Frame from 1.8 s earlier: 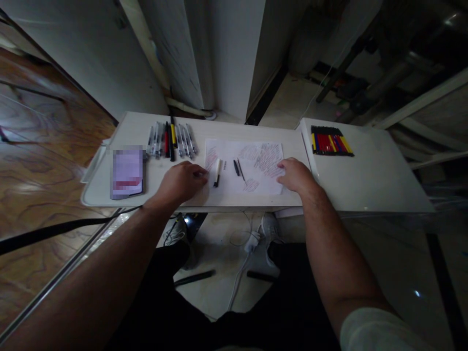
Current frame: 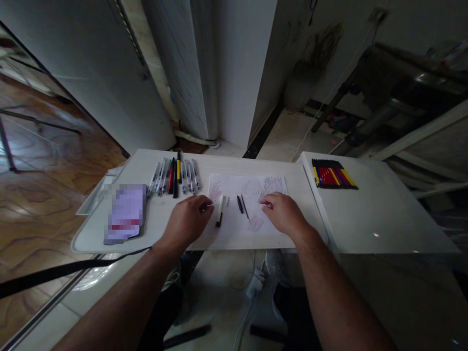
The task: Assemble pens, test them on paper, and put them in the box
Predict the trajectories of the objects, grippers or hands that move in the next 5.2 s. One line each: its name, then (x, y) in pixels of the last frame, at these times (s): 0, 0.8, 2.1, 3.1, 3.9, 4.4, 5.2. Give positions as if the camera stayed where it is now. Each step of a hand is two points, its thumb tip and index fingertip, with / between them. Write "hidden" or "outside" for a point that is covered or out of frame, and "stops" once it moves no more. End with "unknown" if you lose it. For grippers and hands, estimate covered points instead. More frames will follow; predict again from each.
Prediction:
white pen barrel with black clicker: (221, 211) (216, 207) (213, 210) (212, 205) (220, 210) stops
thin ink refill: (245, 207) (248, 203) (250, 201) (251, 196) (250, 193) (241, 198) (239, 199)
left hand: (212, 207)/(213, 206) (219, 214)/(220, 214) (213, 214)/(210, 212) (213, 208)/(213, 211) (218, 214)/(221, 209) stops
right hand: (265, 208)/(259, 204) (254, 215)/(249, 210) (254, 206)/(252, 202) (257, 203)/(252, 200) (252, 190)/(255, 189) (244, 194)/(245, 189) (242, 195)/(245, 195)

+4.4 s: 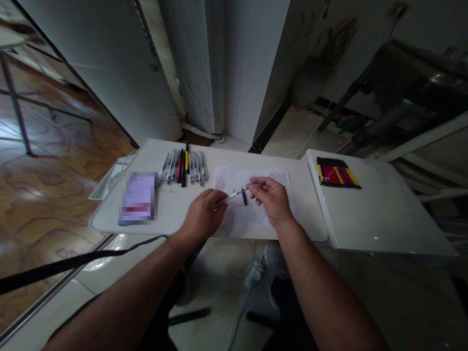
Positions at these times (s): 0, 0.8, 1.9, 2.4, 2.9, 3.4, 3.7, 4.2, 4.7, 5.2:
white pen barrel with black clicker: (226, 200) (227, 200) (228, 202) (224, 200) (215, 197) (215, 198) (216, 199) (216, 198) (222, 200) (223, 200)
thin ink refill: (246, 189) (244, 191) (241, 194) (237, 189) (229, 183) (228, 183) (229, 183) (230, 184) (236, 188) (237, 188)
small pen spring: (234, 190) (234, 190) (234, 190) hidden hidden hidden hidden hidden (244, 182) (249, 182)
left hand: (224, 203)/(227, 200) (225, 205)/(229, 201) (227, 205)/(231, 201) (222, 203)/(226, 200) (215, 200)/(218, 199) (215, 201)/(219, 200) (216, 201)/(219, 200) (215, 202)/(219, 200) (221, 204)/(225, 201) (221, 204)/(225, 200)
right hand: (249, 186)/(250, 182) (247, 187)/(250, 187) (243, 190)/(246, 191) (242, 190)/(240, 186) (235, 201)/(229, 198) (237, 203)/(236, 207) (239, 201)/(235, 202) (243, 192)/(236, 188) (244, 184)/(244, 183) (256, 177)/(256, 177)

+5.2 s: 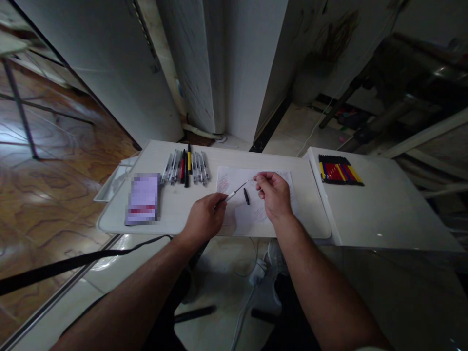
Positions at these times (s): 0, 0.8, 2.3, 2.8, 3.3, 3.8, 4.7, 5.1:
black pen grip tip: (246, 197) (246, 197) (246, 197) (245, 192) (244, 187) (242, 186) stops
right hand: (258, 176)/(259, 176) (253, 178)/(255, 179) (245, 184)/(247, 183) (242, 197)/(246, 194) (244, 192)/(244, 191) (241, 188)/(243, 188) stops

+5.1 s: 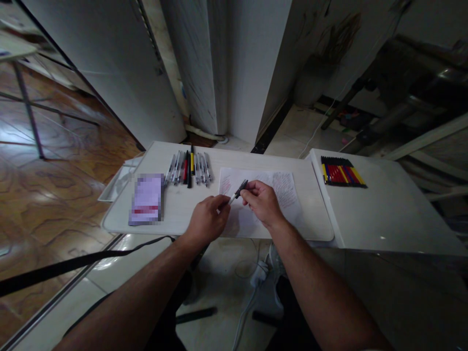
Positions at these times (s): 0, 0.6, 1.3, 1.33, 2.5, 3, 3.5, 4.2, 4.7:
black pen grip tip: (242, 189) (248, 185) (260, 181) (261, 181) (251, 186) (245, 191) (244, 192) stops
right hand: (241, 192)/(243, 192) (246, 187)/(248, 187) (262, 178)/(266, 172) (263, 178)/(267, 172) (256, 181)/(258, 181) (250, 187)/(252, 184) (248, 189)/(250, 185) (246, 189)/(249, 188) (245, 189)/(251, 192)

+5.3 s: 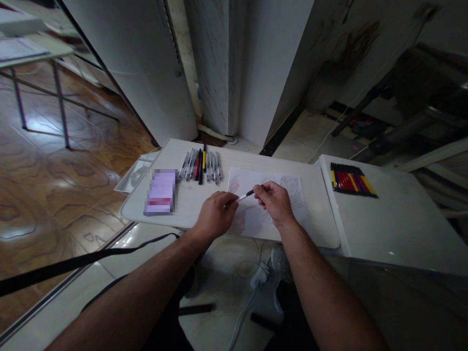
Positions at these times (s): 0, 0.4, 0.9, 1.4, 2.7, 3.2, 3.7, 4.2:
left hand: (235, 204)/(238, 202) (236, 203)/(240, 205) (236, 207)/(237, 205) (242, 205)/(244, 209) (244, 207)/(243, 212) (244, 208)/(240, 208) (245, 206)/(244, 213) (247, 211)/(240, 210)

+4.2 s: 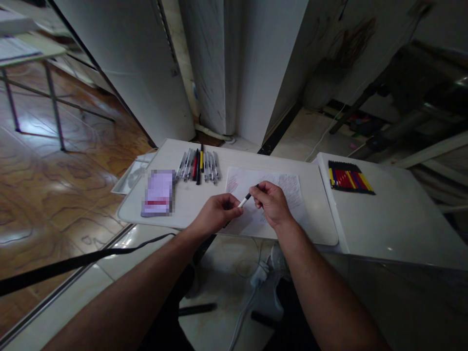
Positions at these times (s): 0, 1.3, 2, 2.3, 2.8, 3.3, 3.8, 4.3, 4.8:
white pen barrel with black clicker: (240, 205) (239, 205) (239, 205) (239, 205) (239, 204) (251, 192) stops
black pen grip tip: (252, 192) (250, 192) (250, 191) (250, 193) (250, 191) (271, 177) (265, 179) stops
right hand: (250, 189)/(255, 193) (250, 188)/(254, 193) (249, 187)/(251, 192) (248, 188)/(252, 195) (246, 190)/(248, 194) (264, 178)/(264, 183) (259, 181)/(259, 185) stops

